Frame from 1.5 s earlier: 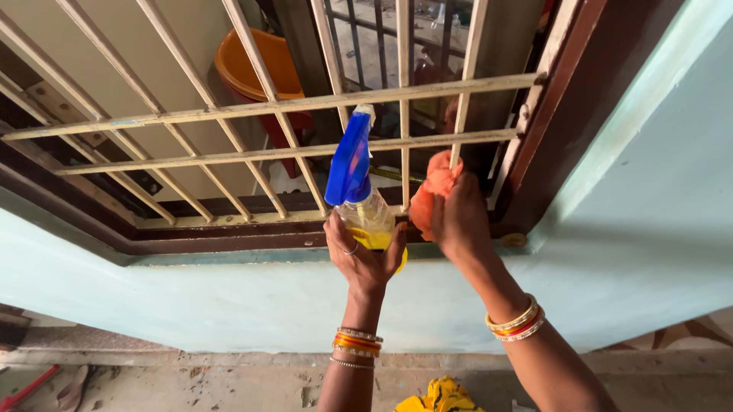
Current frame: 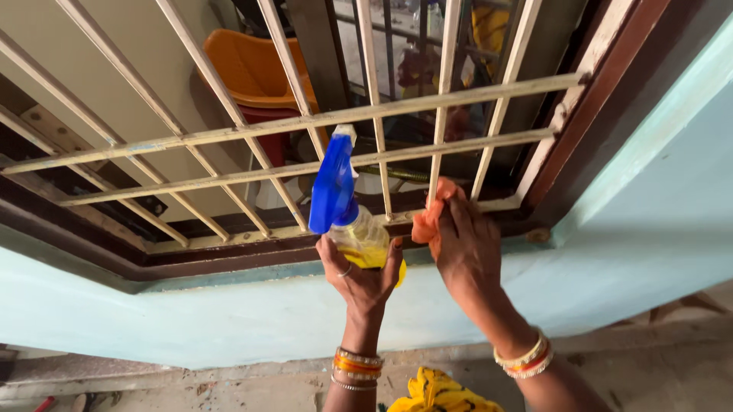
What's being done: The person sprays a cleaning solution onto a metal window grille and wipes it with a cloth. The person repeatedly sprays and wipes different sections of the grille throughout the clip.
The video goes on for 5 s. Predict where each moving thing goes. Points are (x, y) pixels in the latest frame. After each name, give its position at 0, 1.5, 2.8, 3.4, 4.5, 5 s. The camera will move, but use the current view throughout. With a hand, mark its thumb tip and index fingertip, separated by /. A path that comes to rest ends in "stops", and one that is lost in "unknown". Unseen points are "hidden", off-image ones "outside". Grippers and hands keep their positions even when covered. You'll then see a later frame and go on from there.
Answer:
clear spray bottle with blue trigger head: (349, 215) (345, 220) (401, 215) (406, 216) (299, 211) (295, 208)
orange cleaning cloth: (435, 215) (416, 212) (482, 198) (493, 198) (438, 224) (391, 204)
left hand: (396, 241)/(324, 233) (388, 245)/(310, 240) (447, 237)/(384, 226) (459, 239)/(392, 225) (361, 230)/(284, 233) (349, 236)/(270, 229)
right hand: (441, 223)/(441, 200) (424, 216)/(419, 195) (485, 228)/(481, 205) (470, 227)/(488, 197) (456, 247)/(448, 227) (359, 243)/(385, 191)

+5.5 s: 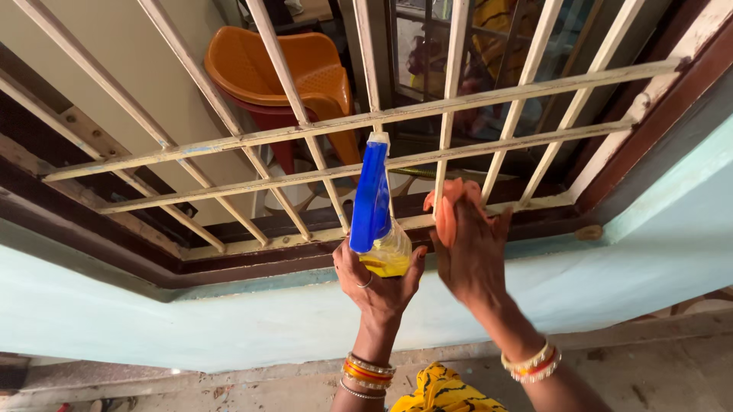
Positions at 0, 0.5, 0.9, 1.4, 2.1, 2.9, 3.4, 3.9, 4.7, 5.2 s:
clear spray bottle with blue trigger head: (377, 217) (331, 226) (325, 223) (331, 219) (328, 228) (324, 224) (327, 238) (278, 238) (236, 243) (248, 246)
orange cleaning cloth: (454, 206) (446, 204) (454, 214) (450, 217) (436, 205) (426, 195) (418, 190) (420, 217) (364, 215) (353, 215)
left hand: (422, 247)/(350, 234) (399, 254)/(312, 252) (390, 248)/(303, 248) (389, 243)/(309, 243) (392, 247)/(316, 256) (386, 242)/(313, 254) (385, 247)/(313, 266) (349, 255)/(259, 260) (306, 264)/(211, 267) (310, 267)/(217, 268)
right hand: (435, 231)/(452, 193) (424, 219)/(445, 189) (433, 237)/(453, 206) (436, 236)/(452, 212) (401, 224)/(421, 199) (422, 218)/(419, 180) (398, 227)/(414, 190) (418, 257)/(417, 246) (344, 258)/(352, 226) (358, 258)/(347, 218)

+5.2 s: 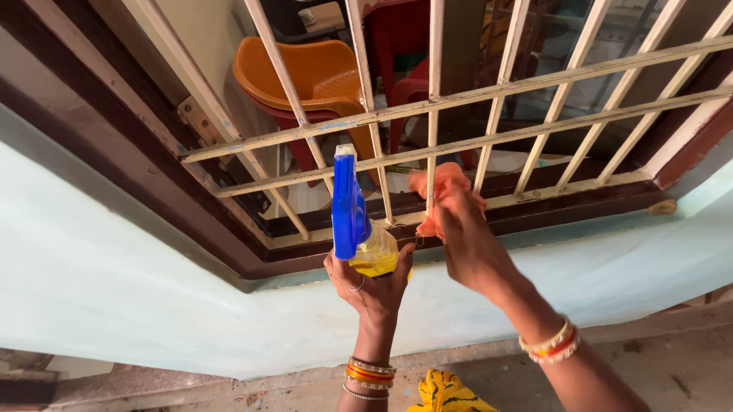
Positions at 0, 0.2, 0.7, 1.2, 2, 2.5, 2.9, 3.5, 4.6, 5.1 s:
clear spray bottle with blue trigger head: (360, 224) (357, 225) (362, 232) (359, 229) (358, 229) (307, 234) (284, 230) (292, 226) (224, 248) (232, 243)
orange cleaning cloth: (444, 195) (434, 192) (430, 192) (430, 191) (447, 195) (404, 212) (403, 204) (394, 208) (355, 236) (358, 228)
left hand: (414, 244)/(340, 244) (411, 244)/(335, 246) (413, 251)/(339, 248) (410, 248)/(340, 245) (410, 248)/(343, 249) (371, 250)/(291, 263) (352, 245)/(275, 257) (352, 240)/(278, 251) (298, 265)/(211, 270) (299, 266)/(206, 263)
right hand: (449, 237)/(439, 198) (420, 248)/(433, 194) (417, 251)/(428, 181) (412, 245)/(427, 185) (458, 248)/(444, 221) (414, 229)/(403, 209) (370, 257)/(396, 202) (382, 237)/(390, 200) (343, 263)/(331, 239) (337, 271)/(346, 234)

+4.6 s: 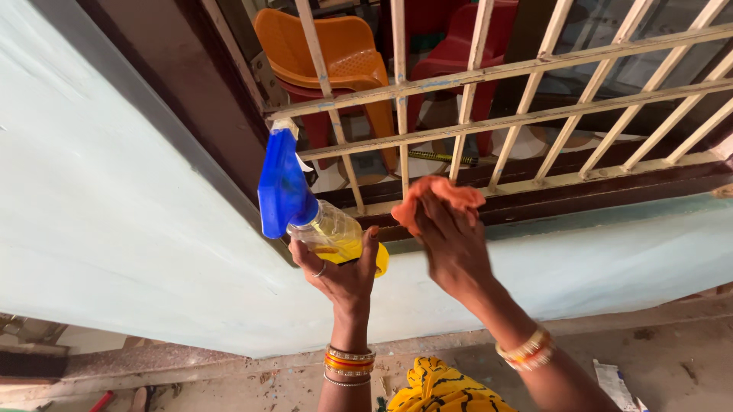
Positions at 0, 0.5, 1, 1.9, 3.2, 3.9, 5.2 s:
clear spray bottle with blue trigger head: (306, 209) (317, 203) (339, 191) (338, 194) (288, 214) (287, 217) (259, 226)
orange cleaning cloth: (435, 200) (431, 196) (423, 192) (419, 185) (366, 187) (370, 186) (334, 194)
left hand: (375, 230)/(296, 230) (378, 230)/(295, 221) (386, 225)/(311, 213) (382, 222)/(310, 213) (345, 231)/(266, 246) (343, 234)/(265, 245) (316, 252)/(231, 254)
right hand: (419, 228)/(414, 202) (406, 239)/(420, 201) (404, 235)/(412, 186) (416, 227)/(409, 187) (369, 227)/(373, 188) (387, 222)/(371, 201) (328, 215)/(321, 182)

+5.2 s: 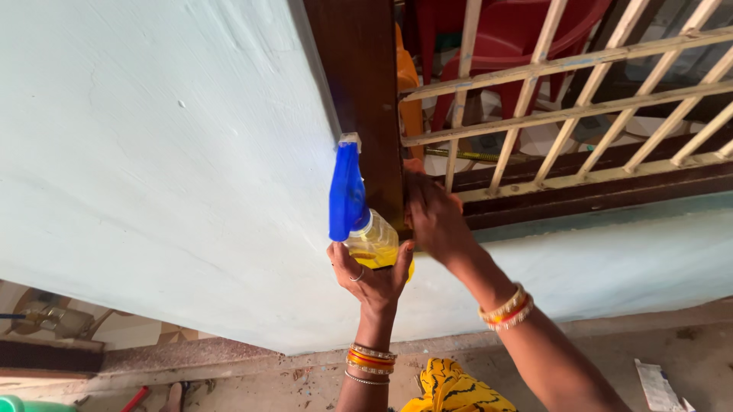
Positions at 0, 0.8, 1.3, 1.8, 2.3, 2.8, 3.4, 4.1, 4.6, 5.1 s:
clear spray bottle with blue trigger head: (360, 214) (327, 231) (305, 249) (322, 241) (324, 248) (371, 227) (386, 207) (421, 200) (447, 199) (468, 180)
orange cleaning cloth: (421, 183) (428, 214) (409, 211) (418, 202) (409, 213) (452, 207) (500, 207) (502, 200) (569, 185) (532, 195)
left hand: (412, 241)/(339, 241) (390, 265)/(320, 240) (375, 277)/(304, 257) (394, 276)/(320, 248) (400, 280)/(310, 267) (433, 256)/(359, 238) (446, 235)/(374, 220) (467, 227)/(404, 216) (505, 227)/(431, 226) (518, 219)/(453, 212)
right hand: (414, 205)/(407, 171) (409, 237)/(424, 205) (379, 243)/(374, 225) (379, 234)/(377, 223) (393, 247)/(385, 245) (442, 241)/(443, 221) (492, 222)/(497, 206) (490, 230)/(493, 203) (543, 213)/(581, 185) (522, 224)/(525, 200)

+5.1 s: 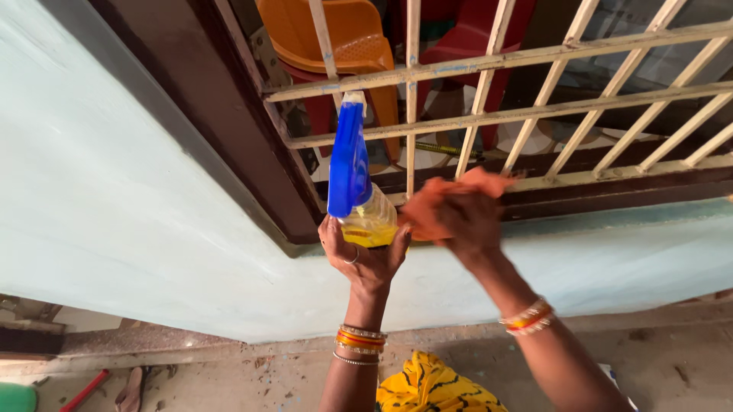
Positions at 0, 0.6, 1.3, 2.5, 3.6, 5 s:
clear spray bottle with blue trigger head: (359, 185) (365, 191) (362, 187) (500, 150) (539, 148) (538, 145)
orange cleaning cloth: (449, 200) (452, 198) (459, 199) (536, 171) (599, 173) (617, 162)
left hand: (412, 227)/(334, 218) (412, 226)/(338, 218) (404, 223)/(333, 212) (531, 192)/(475, 178) (578, 183)/(521, 179) (582, 192)/(510, 176)
right hand: (439, 228)/(440, 205) (421, 227)/(416, 211) (429, 228)/(443, 202) (508, 200)/(529, 183) (567, 196)/(596, 169) (583, 182)/(609, 162)

